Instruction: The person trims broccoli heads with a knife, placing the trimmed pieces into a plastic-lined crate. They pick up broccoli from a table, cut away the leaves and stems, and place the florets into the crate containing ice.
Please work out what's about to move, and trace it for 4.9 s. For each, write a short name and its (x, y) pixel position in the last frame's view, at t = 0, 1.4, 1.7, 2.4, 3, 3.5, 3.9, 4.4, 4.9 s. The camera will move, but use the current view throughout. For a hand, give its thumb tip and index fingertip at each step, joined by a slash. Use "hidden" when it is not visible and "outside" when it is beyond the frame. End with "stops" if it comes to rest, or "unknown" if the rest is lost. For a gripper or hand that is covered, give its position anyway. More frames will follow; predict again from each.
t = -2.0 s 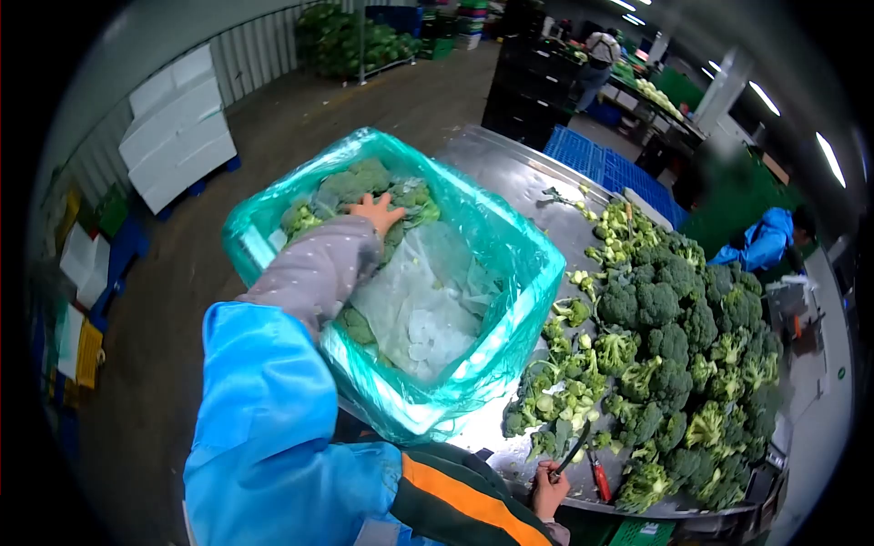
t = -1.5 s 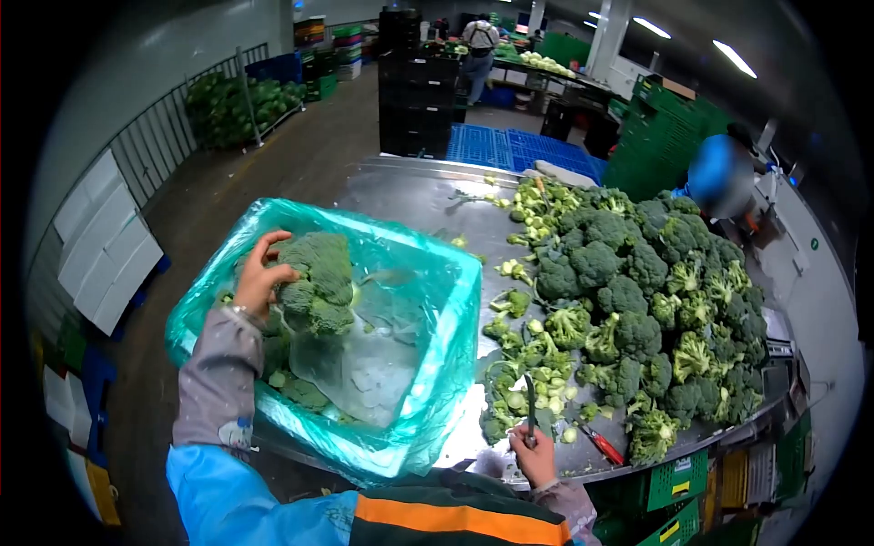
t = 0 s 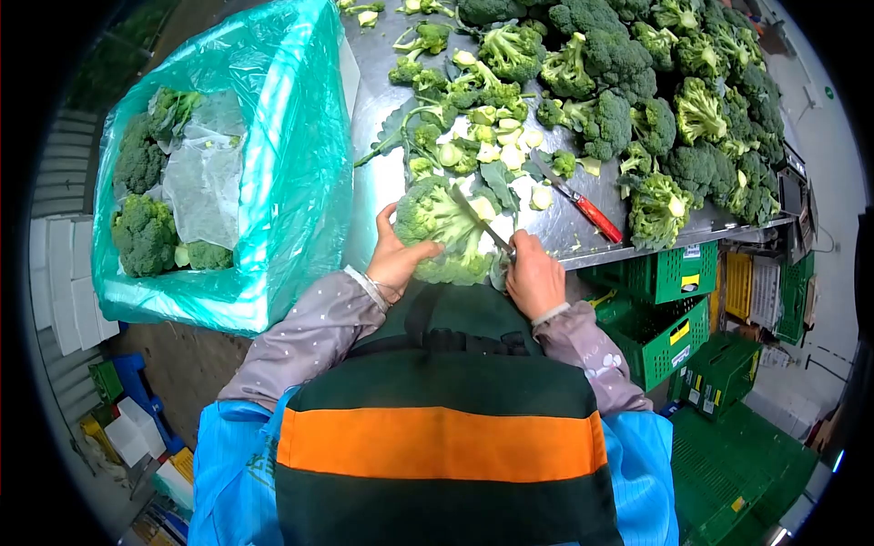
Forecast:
curved knife with dark handle: (483, 224) (525, 231) (520, 224) (622, 150) (686, 19) (648, 115) (591, 218) (459, 86) (502, 231)
broccoli head: (442, 229) (450, 195) (449, 196) (535, 201) (655, 24) (677, 30) stops
large broccoli head: (145, 235) (145, 235) (145, 235) (145, 235) (145, 235) (143, 241) (153, 226) (198, 173) (406, 212)
left hand: (438, 247)/(401, 205) (432, 201)/(440, 145) (433, 197)/(441, 146) (509, 201)/(479, 159) (477, 268)/(483, 220) (139, 230)/(123, 204) (137, 228)/(120, 192) (140, 265)/(102, 167) (403, 270)/(380, 230)
right hand: (515, 259)/(516, 244) (554, 250)/(544, 237) (540, 239)/(539, 230) (577, 190)/(579, 167) (667, 36)/(682, 34) (650, 145)/(652, 139) (616, 210)/(619, 203) (429, 160)/(429, 130) (514, 248)/(510, 229)

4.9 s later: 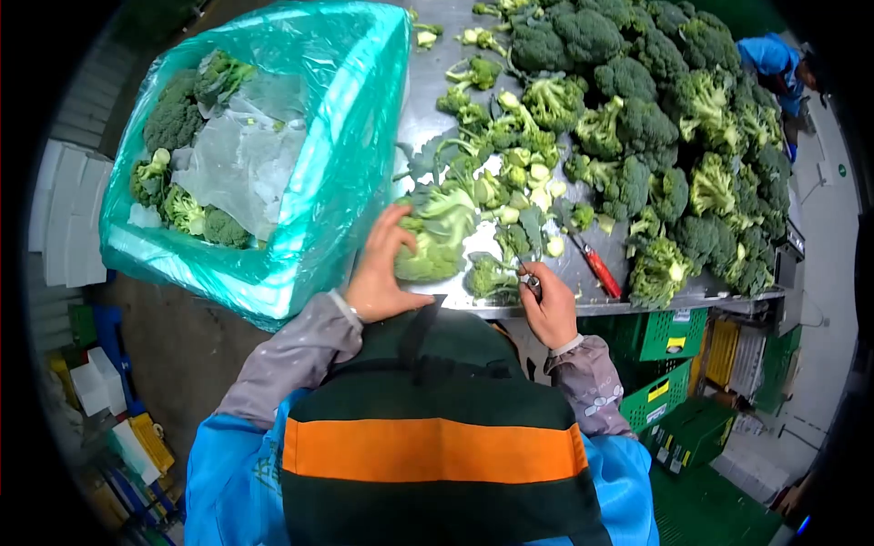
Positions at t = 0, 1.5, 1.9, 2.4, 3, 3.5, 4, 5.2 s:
curved knife with dark handle: (519, 270) (545, 251) (514, 274) (510, 255) (538, 260) (528, 292) (481, 256) (558, 203)
large broccoli head: (433, 235) (431, 257) (444, 224) (429, 222) (437, 234) (440, 249) (421, 230) (461, 250)
left hand: (423, 289)/(413, 247) (410, 236)/(389, 216) (440, 239)/(411, 183) (430, 221)/(402, 177) (438, 227)/(390, 166) (429, 279)/(434, 202) (400, 255)/(413, 200) (423, 277)/(449, 194)
right hand: (527, 287)/(527, 269) (546, 275)/(549, 262) (540, 307)/(541, 292) (535, 270)/(532, 257) (551, 289)/(550, 283) (544, 303)/(543, 292) (520, 279)/(516, 268) (524, 269)/(522, 229)

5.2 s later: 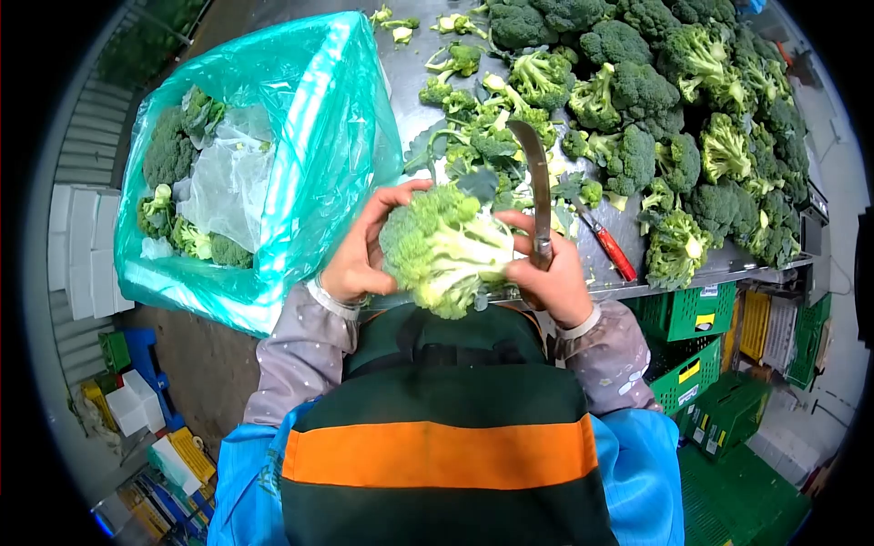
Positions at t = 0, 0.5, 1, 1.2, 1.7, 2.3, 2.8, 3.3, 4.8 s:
curved knife with dark handle: (539, 188) (537, 280) (619, 257) (611, 268) (530, 283) (565, 232) (584, 157) (544, 253) (666, 71)
large broccoli head: (442, 250) (459, 256) (449, 263) (439, 258) (450, 264) (432, 225) (445, 234) (439, 225) hidden
left hand: (397, 285)/(415, 195) (445, 281)/(435, 214) (434, 294)/(424, 228) (426, 293)/(413, 226) (444, 300)/(431, 243) (374, 211)/(423, 210) (400, 226)/(424, 214) (423, 231)/(402, 173) (179, 327)/(185, 238)
right hand: (507, 265)/(504, 220) (585, 293)/(575, 280) (626, 260)/(626, 256) (613, 272)/(605, 262) (573, 297)/(565, 287) (580, 272)/(574, 266) (546, 216)/(536, 194) (567, 262)/(560, 254) (648, 108)/(645, 103)

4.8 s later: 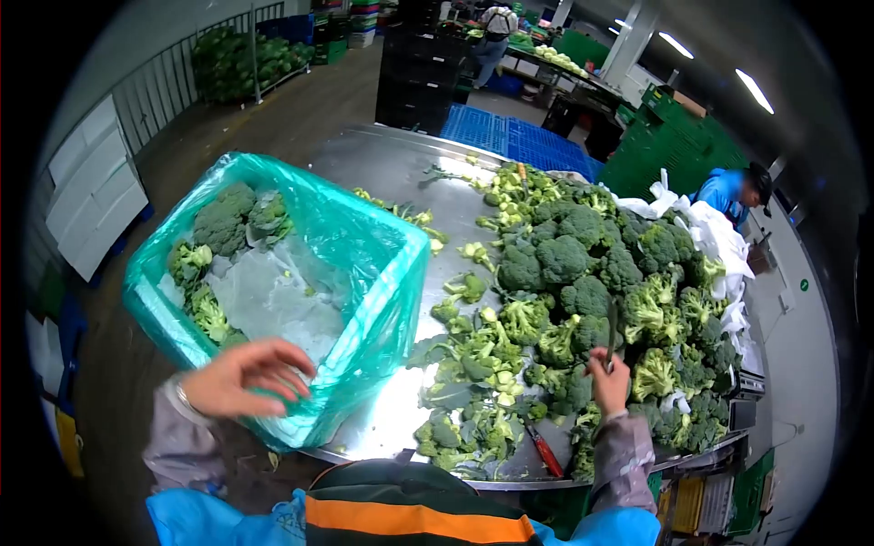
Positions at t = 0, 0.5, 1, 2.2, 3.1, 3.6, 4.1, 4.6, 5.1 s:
curved knife with dark handle: (612, 332) (551, 423) (495, 448) (431, 402) (467, 435) (442, 433) (526, 440) (487, 419) (611, 314)
leafy broccoli head: (221, 225) (221, 225) (235, 204) (364, 398) (399, 408) (416, 412) (421, 454) (445, 439) (562, 345)
left hand: (285, 419)/(306, 363) (190, 264)/(185, 231) (230, 237)/(217, 196) (344, 436)/(318, 391) (388, 438)/(373, 399) (408, 422)/(399, 394) (401, 465)/(408, 425) (424, 458)/(429, 407) (408, 457)/(412, 431)
right hand: (592, 358)/(592, 354) (523, 443)/(525, 440) (475, 477)/(478, 475) (453, 429)/(447, 417) (455, 455)/(454, 447) (462, 452)/(458, 440) (527, 457)/(526, 448) (464, 451)/(471, 424) (582, 344)/(589, 337)

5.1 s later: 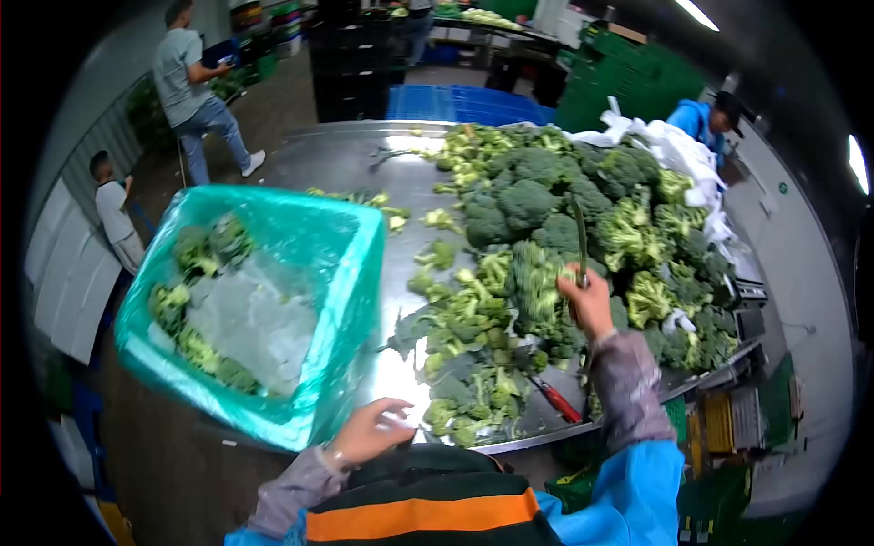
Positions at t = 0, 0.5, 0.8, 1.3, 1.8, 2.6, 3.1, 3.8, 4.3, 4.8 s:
curved knife with dark handle: (582, 243) (634, 191) (619, 261) (572, 386) (555, 389) (474, 406) (524, 404) (478, 385) (519, 348) (504, 378)
small broccoli head: (169, 304) (169, 304) (169, 304) (171, 300) (168, 293) (407, 414) (397, 429) (390, 394) (402, 408) (481, 395)
left hand: (411, 435)/(409, 408) (362, 482)/(379, 429) (198, 350)/(193, 312) (171, 315)/(152, 287) (164, 306)/(150, 274) (399, 432)/(383, 406) (389, 445)/(377, 419) (389, 411)/(375, 388) (395, 423)/(387, 396) (469, 426)/(463, 388)
right hand: (559, 280)/(566, 272) (624, 220)/(628, 215) (612, 297)/(613, 293) (584, 400)/(586, 396) (545, 416)/(547, 413) (493, 408)/(483, 401) (525, 414)/(517, 405) (446, 431)/(444, 399) (497, 393)/(501, 386) (492, 396)/(496, 378)

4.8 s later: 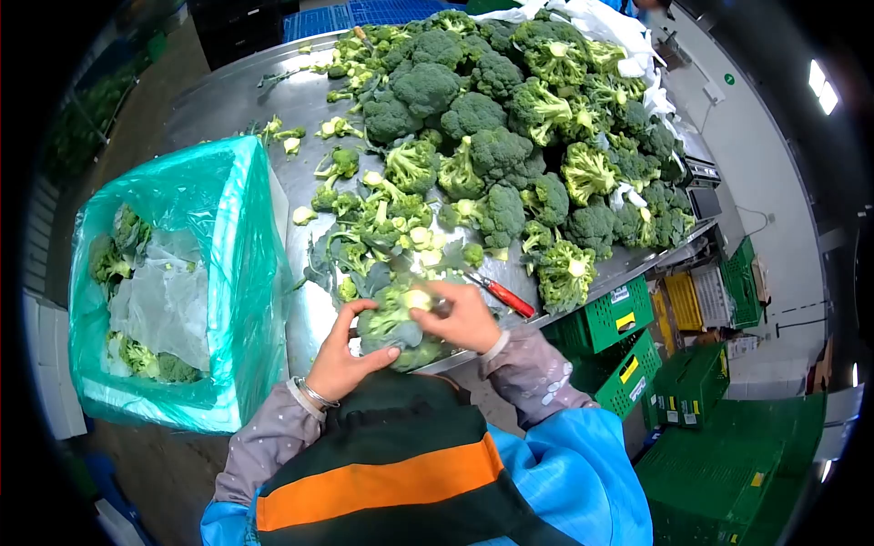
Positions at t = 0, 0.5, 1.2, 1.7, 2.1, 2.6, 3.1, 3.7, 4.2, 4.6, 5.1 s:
curved knife with dark handle: (426, 287) hidden hidden (502, 287) (270, 319) (300, 326) (349, 295) (410, 311) (412, 287) (579, 167) (572, 217)
small broccoli head: (395, 317) (561, 223) hidden hidden (550, 245) (550, 245) (550, 245) (550, 245) (550, 245) hidden hidden
broccoli head with thick leafy stalk: (130, 232) (130, 232) (134, 225) (118, 258) (218, 322) (293, 335) (334, 333) (319, 312) (375, 326) (563, 169) hidden
left hand: (396, 354)/(380, 310) (366, 394)/(366, 351) (136, 227)/(105, 221) (96, 263)/(110, 257) (194, 342)/(182, 289) (280, 362)/(251, 311) (328, 359)/(303, 327) (315, 351)/(311, 322) (373, 345)/(343, 284) (370, 358)/(369, 318) (89, 345)/(73, 323)
right hand: (417, 312)/(419, 288) (564, 239)/(582, 225) (541, 308)/(546, 303) (496, 323)/(499, 310) (322, 318)/(293, 309) (370, 333)/(358, 327) (407, 310)/(398, 299) (440, 315)/(435, 309) (402, 338)/(406, 295) (558, 198)/(572, 190) (554, 244)/(558, 234)

